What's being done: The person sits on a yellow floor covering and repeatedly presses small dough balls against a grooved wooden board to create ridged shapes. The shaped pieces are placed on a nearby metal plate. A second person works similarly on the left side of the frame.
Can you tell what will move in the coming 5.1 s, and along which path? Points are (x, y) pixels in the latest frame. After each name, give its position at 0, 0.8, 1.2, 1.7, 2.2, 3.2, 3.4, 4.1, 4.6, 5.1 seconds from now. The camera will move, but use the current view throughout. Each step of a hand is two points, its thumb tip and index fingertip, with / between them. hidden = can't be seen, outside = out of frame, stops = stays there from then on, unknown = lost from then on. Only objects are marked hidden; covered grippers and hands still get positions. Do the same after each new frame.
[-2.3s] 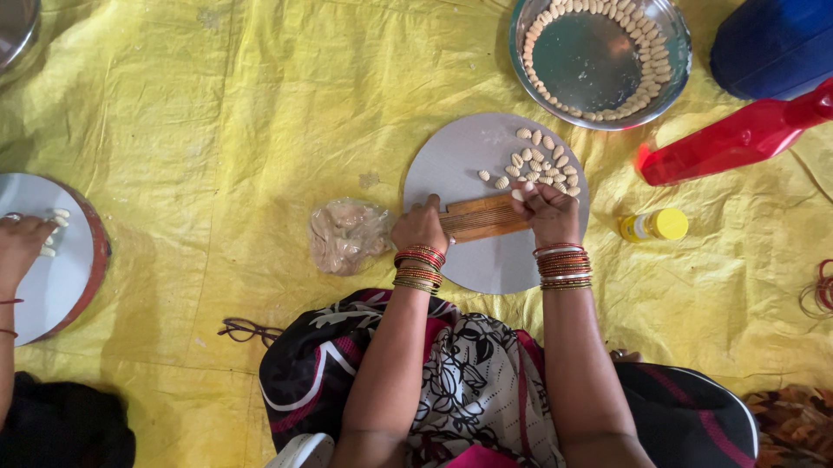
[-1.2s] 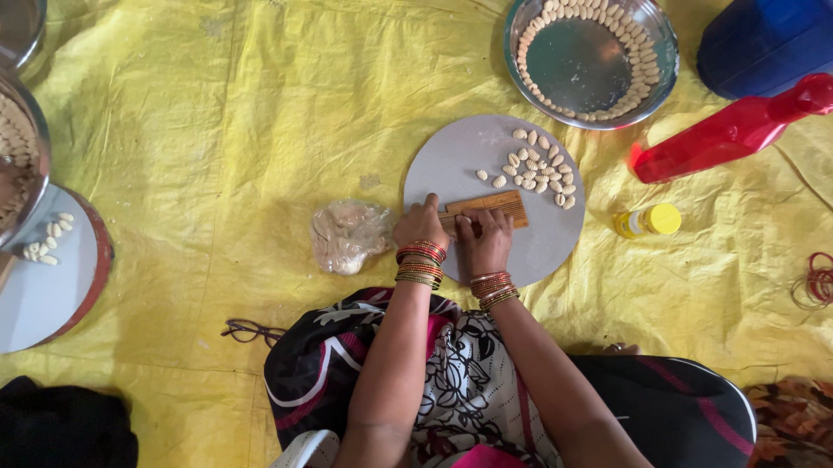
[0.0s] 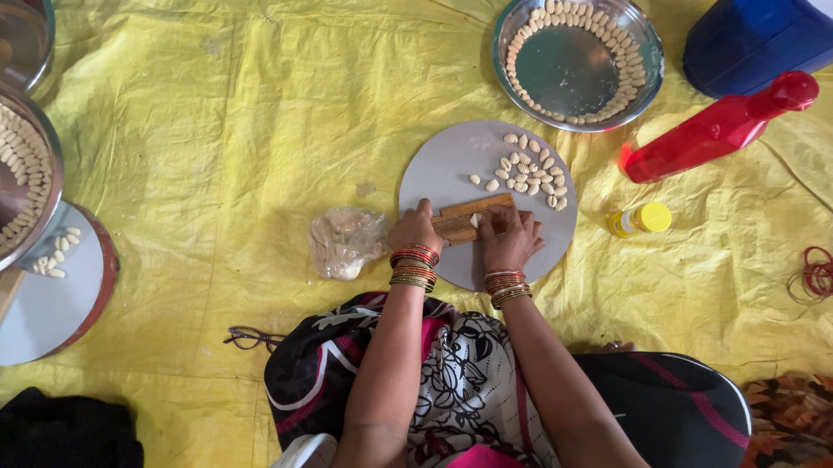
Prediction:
right hand: (480, 222)/(494, 213) (469, 226)/(490, 214) (482, 224)/(490, 214) (482, 226)/(486, 224) (499, 217)/(502, 212) (462, 229)/(463, 219) (459, 229)/(462, 222) (473, 224)/(477, 216) (482, 222)/(487, 216) (495, 221)/(499, 213)

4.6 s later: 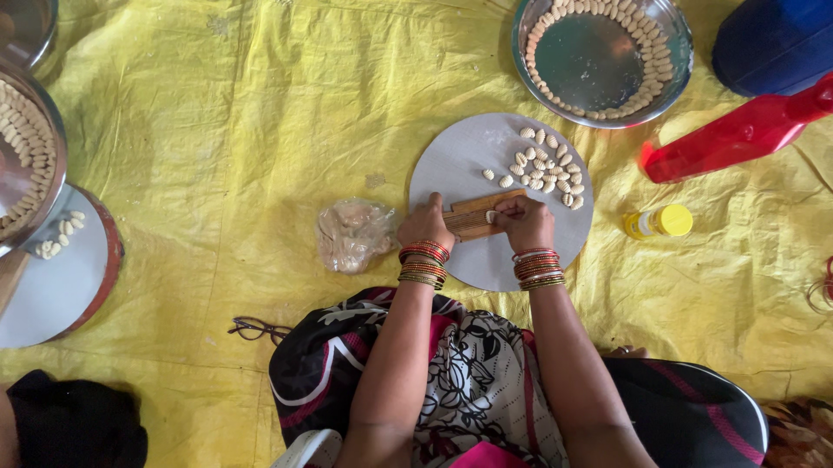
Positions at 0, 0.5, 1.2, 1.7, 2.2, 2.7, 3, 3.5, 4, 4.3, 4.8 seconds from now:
pale dough lump: hidden hidden hidden hidden hidden hidden hidden (454, 240) (467, 233) (470, 232) (463, 236)
small dough piece: (491, 216) (499, 213) (507, 211) (507, 214) (516, 213) (542, 202) (559, 195) stops
left hand: (446, 237)/(436, 206) (446, 235)/(437, 210) (455, 237)/(437, 208) (454, 237)/(435, 206) (451, 237)/(434, 206) (454, 237)/(435, 209) (452, 232)/(437, 208) (454, 181)/(445, 161) (476, 192)/(472, 173) (476, 189)/(462, 170) (459, 184)/(472, 189)
right hand: (494, 216)/(499, 210) (507, 216)/(511, 207) (518, 213)/(524, 211) (498, 212)/(519, 202) (527, 208)/(529, 202) (516, 209)/(519, 205) (565, 195)/(566, 184) (468, 225)/(462, 209) (486, 207)/(476, 199) (492, 201)/(484, 195) (536, 193)/(532, 182)

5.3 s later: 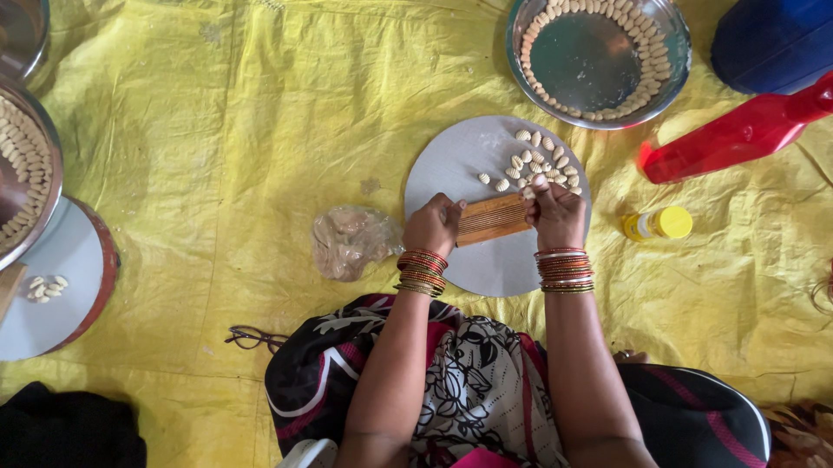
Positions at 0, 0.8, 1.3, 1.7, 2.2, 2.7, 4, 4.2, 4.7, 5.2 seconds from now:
small dough piece: (528, 192) (527, 189) hidden hidden hidden (481, 219) (507, 211) (509, 212) (512, 213) (512, 202)
left hand: (465, 200)/(451, 213) (462, 218)/(443, 215) (445, 242)/(428, 210) (442, 237)/(432, 208) (433, 229)/(432, 204) (437, 235)/(434, 204) (448, 242)/(431, 205) (449, 244)/(430, 206) (442, 242)/(430, 206) (455, 185)/(439, 176)
right hand: (538, 176)/(525, 192) (527, 182)/(525, 182) (531, 193)/(528, 182) (500, 204)/(500, 199) (467, 220)/(476, 216) (481, 218)/(490, 210) (515, 214)/(527, 210) (529, 205)/(526, 204) (510, 211)/(521, 206) (508, 202)/(504, 187)

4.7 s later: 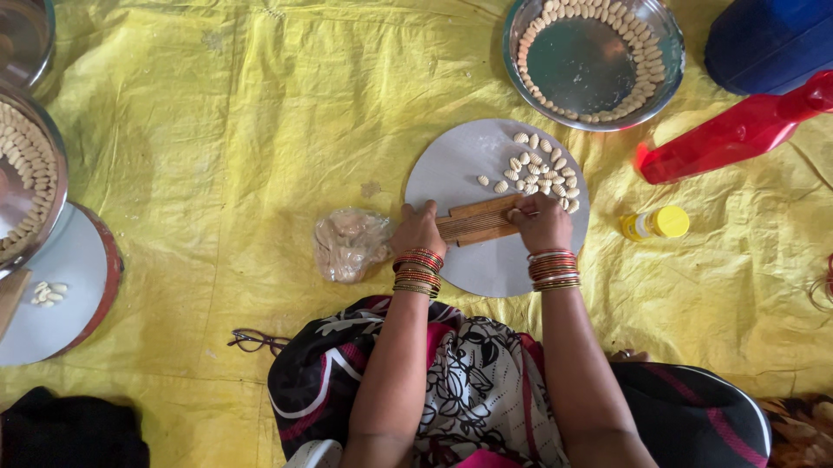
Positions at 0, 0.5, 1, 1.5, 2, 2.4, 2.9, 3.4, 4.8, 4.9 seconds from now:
small dough piece: (512, 214) (511, 203) (510, 190) stops
left hand: (442, 245)/(430, 209) (455, 187)/(439, 179) (451, 190)/(476, 198) (470, 208)/(472, 194) (475, 209)/(467, 194) (473, 217)/(474, 191) (446, 200)/(451, 223) (479, 207)/(460, 227) (431, 231)/(434, 217) (431, 231)/(434, 219)
right hand: (509, 213)/(521, 207) (507, 204)/(503, 189) (468, 225)/(468, 215) (478, 221)/(473, 209) (478, 215)/(480, 203) (507, 197)/(511, 182) (522, 187)/(518, 186) (530, 182)/(516, 194) (497, 212)/(494, 203) (488, 216)/(483, 207)

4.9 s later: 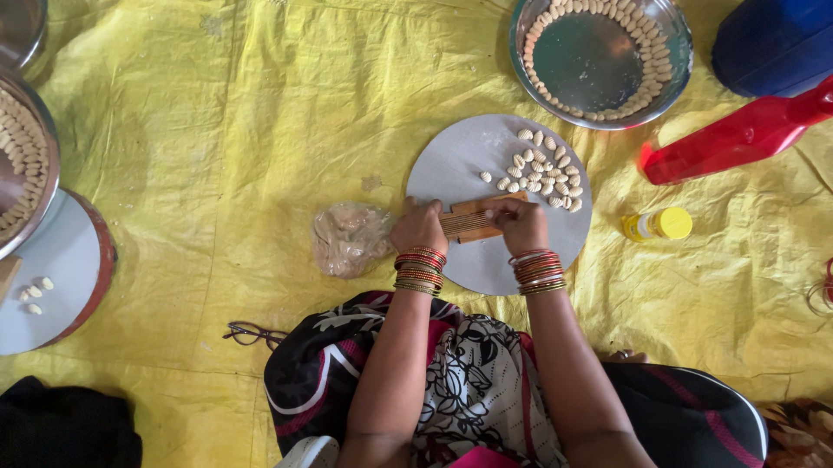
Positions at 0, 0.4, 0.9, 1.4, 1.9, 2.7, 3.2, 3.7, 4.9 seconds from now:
small dough piece: hidden hidden (479, 221) (493, 217) (503, 213) (514, 211) (514, 212) hidden (485, 190)
left hand: (433, 227)/(436, 216) (434, 230)/(435, 213) (433, 225)/(436, 210) (431, 226)/(436, 206) (431, 227)/(437, 208) (433, 235)/(437, 209) (432, 233)/(437, 208) (435, 236)/(436, 209) (479, 201)/(468, 162)
right hand: (490, 213)/(485, 204) (473, 221)/(474, 211) (479, 219)/(483, 213) (496, 216)/(499, 209) (509, 215)/(512, 208) (526, 211)/(526, 209) (496, 212)/(510, 204) (523, 195)/(520, 192) (483, 215)/(483, 207)

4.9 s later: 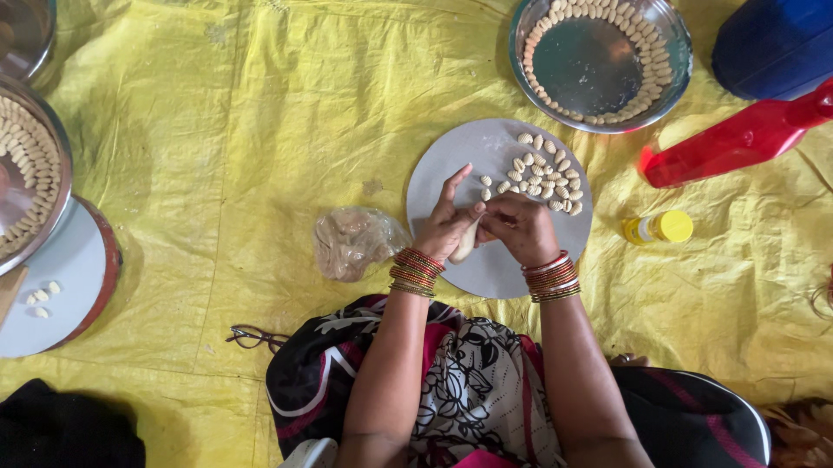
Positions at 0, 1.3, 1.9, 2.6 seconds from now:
small dough piece: hidden (528, 196) (507, 210) (485, 224)
left hand: (479, 205)/(469, 166) (435, 237)/(433, 215) (433, 224)/(437, 218) (438, 233)/(436, 221)
right hand: (483, 219)/(483, 211) (532, 192)/(530, 190) (531, 205)/(526, 202) (484, 221)/(490, 213)

